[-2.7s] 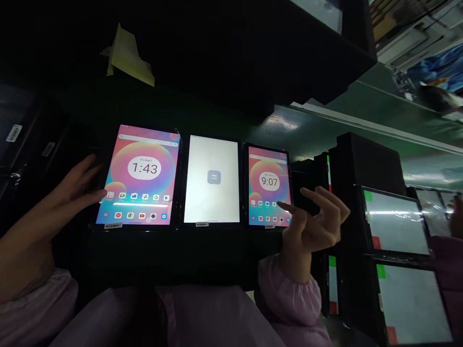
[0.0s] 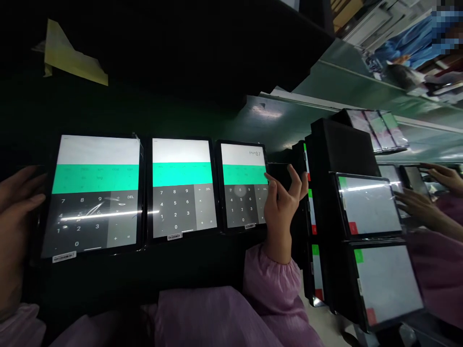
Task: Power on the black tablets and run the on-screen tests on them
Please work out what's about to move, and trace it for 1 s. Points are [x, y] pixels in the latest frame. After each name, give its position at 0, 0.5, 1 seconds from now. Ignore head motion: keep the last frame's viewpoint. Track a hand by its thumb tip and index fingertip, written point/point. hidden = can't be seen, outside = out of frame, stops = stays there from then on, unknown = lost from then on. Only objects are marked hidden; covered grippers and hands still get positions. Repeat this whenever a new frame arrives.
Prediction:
right hand: [272, 182]/[263, 175] [269, 182]/[261, 174] [248, 185]/[235, 180]

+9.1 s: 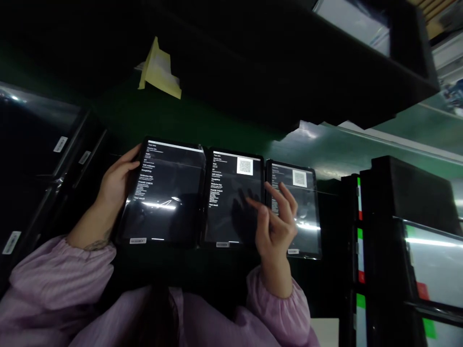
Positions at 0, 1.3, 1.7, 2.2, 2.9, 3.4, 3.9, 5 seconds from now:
left hand: [142, 160]/[143, 144] [140, 170]/[143, 148] [151, 171]/[142, 142] [142, 168]/[142, 143] [142, 152]/[145, 132] [146, 145]/[150, 130] [150, 152]/[152, 133] [147, 162]/[144, 126]
right hand: [262, 207]/[246, 200] [288, 213]/[271, 210] [324, 214]/[303, 208] [289, 211]/[274, 211] [294, 181]/[283, 176] [246, 176]/[238, 168] [260, 178]/[249, 169] [307, 181]/[295, 197]

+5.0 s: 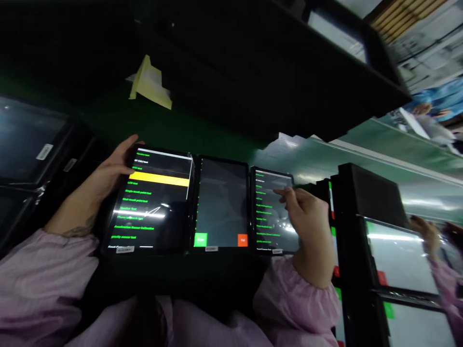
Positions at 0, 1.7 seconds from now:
right hand: [286, 187]/[277, 201] [295, 202]/[294, 210]

